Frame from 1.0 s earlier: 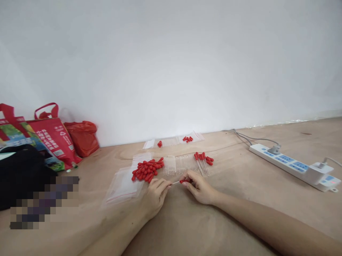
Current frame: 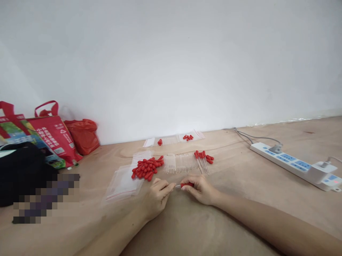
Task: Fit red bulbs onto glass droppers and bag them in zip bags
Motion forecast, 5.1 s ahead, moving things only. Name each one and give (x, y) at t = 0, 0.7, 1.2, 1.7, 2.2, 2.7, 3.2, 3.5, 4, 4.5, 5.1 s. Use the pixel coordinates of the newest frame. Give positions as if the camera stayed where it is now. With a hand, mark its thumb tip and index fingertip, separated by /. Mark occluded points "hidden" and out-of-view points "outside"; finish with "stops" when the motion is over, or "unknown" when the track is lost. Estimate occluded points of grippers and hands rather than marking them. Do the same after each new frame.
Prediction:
left hand: (170, 189)/(178, 187) (174, 189)/(179, 184) (175, 190)/(177, 188) (174, 191)/(176, 190) (174, 190)/(177, 190) (174, 190)/(176, 190) (174, 191)/(177, 190) (174, 191)/(176, 190) (174, 191)/(177, 190) (171, 180)/(176, 179) (164, 178)/(167, 175)
right hand: (183, 188)/(181, 190) (181, 184)/(179, 182) (199, 145)/(196, 144) (196, 156)/(199, 155) (197, 160)/(199, 160) (202, 152)/(206, 155) (199, 157)/(199, 158) (199, 159)/(199, 159) (199, 162)/(200, 160) (187, 170)/(189, 175) (204, 154)/(204, 154)

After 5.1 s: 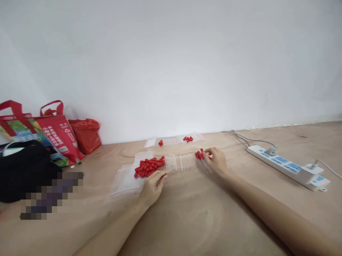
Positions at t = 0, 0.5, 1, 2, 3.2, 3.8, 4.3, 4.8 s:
red rubber bulb: hidden hidden (186, 169) (184, 179) (184, 186) (189, 158) (201, 149) hidden
clear glass dropper tube: (169, 172) (173, 178) (173, 178) (176, 180) (176, 187) (187, 168) (204, 158) hidden
left hand: (166, 176)/(169, 175) (170, 181)/(173, 179) (170, 180)/(173, 179) (172, 183)/(176, 182) (173, 188)/(178, 189) (173, 183)/(176, 173) (175, 184)/(178, 185) (175, 184)/(178, 187)
right hand: (204, 155)/(203, 155) (208, 156)/(208, 157) (190, 168)/(186, 166) (182, 182)/(179, 183) (180, 189)/(178, 191) (189, 155)/(188, 150) (200, 150)/(201, 149) (197, 156)/(198, 158)

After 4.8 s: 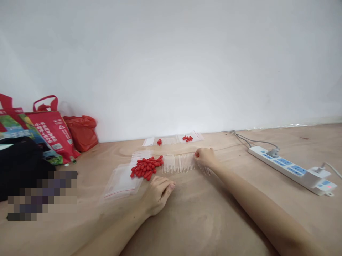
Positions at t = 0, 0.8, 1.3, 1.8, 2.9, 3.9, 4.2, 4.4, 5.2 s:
red rubber bulb: hidden hidden hidden hidden (186, 165) (183, 180) (184, 184) (185, 185) (183, 187)
clear glass dropper tube: hidden hidden (164, 167) (157, 165) (170, 171) (175, 182) (177, 184) (177, 186) (177, 188)
left hand: (173, 185)/(176, 188) (173, 186)/(177, 187) (169, 174)/(171, 175) (160, 170)/(160, 169) (164, 176)/(168, 173) (169, 183)/(177, 181) (170, 186)/(177, 184) (171, 187)/(178, 186) (174, 188)/(179, 190)
right hand: (197, 156)/(198, 158) (198, 164)/(197, 164) (169, 177)/(169, 180) (208, 155)/(208, 156) (190, 167)/(185, 163) (182, 183)/(178, 184) (183, 186)/(179, 187) (183, 188)/(179, 188) (181, 190)/(180, 190)

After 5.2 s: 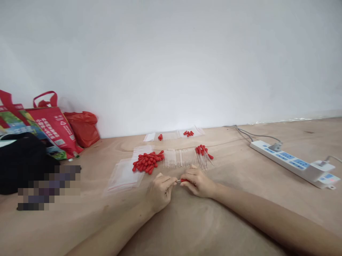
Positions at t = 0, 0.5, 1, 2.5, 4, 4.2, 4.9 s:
left hand: (174, 182)/(179, 184) (175, 180)/(176, 185) (176, 181)/(176, 188) (175, 179)/(178, 180) (166, 166)/(165, 174) (165, 166)/(164, 173) (171, 172)/(167, 172)
right hand: (181, 184)/(180, 183) (184, 182)/(183, 180) (180, 184)/(179, 183) (207, 152)/(211, 151) (201, 158)/(198, 150) (201, 155)/(198, 150) (194, 153)/(194, 154)

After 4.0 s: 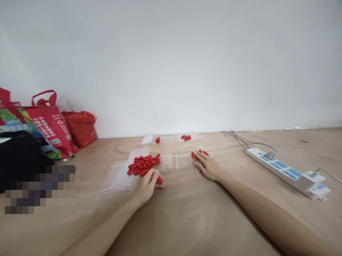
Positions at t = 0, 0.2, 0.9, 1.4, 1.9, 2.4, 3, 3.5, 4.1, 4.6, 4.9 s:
red rubber bulb: (159, 179) (159, 178) (161, 174) (163, 177) (164, 178) (165, 183) (168, 185) (166, 188) (168, 187) (187, 154) (193, 155)
clear glass dropper tube: hidden hidden hidden (174, 175) (173, 179) (174, 183) (175, 184) (176, 187) (175, 186) (192, 160) (197, 162)
left hand: (161, 171)/(160, 178) (161, 171)/(159, 178) (166, 177)/(162, 177) (166, 179)/(168, 176) (166, 180)/(169, 180) (169, 184)/(171, 187) (169, 184)/(171, 191) (170, 188)/(171, 192) (170, 188)/(172, 191) (166, 183)/(168, 167) (166, 184)/(168, 169)
right hand: (197, 163)/(195, 155) (197, 160)/(195, 155) (190, 158)/(190, 159) (181, 180)/(181, 180) (180, 183)/(180, 184) (181, 182)/(180, 184) (182, 182)/(179, 183) (182, 186)/(182, 188) (179, 186)/(179, 194) (193, 162)/(192, 163) (199, 155)/(201, 154)

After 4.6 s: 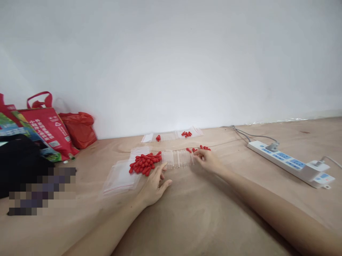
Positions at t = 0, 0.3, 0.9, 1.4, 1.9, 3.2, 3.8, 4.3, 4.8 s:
red rubber bulb: hidden hidden hidden (158, 151) (162, 157) (167, 181) (169, 186) (170, 190) (168, 193)
clear glass dropper tube: hidden hidden hidden (191, 159) (186, 162) (177, 181) (180, 184) (181, 187) (180, 190)
left hand: (169, 180)/(169, 164) (169, 181)/(170, 166) (162, 173)/(163, 174) (159, 152)/(161, 151) (161, 155)/(163, 153) (171, 183)/(174, 183) (174, 188)/(174, 189) (175, 190)/(176, 191) (176, 192)/(175, 194)
right hand: (194, 158)/(194, 159) (200, 151)/(203, 150) (194, 158)/(193, 158) (195, 163)/(196, 164) (195, 169)/(189, 165) (187, 181)/(180, 181) (188, 184)/(183, 185) (188, 186)/(189, 191) (186, 189)/(189, 195)

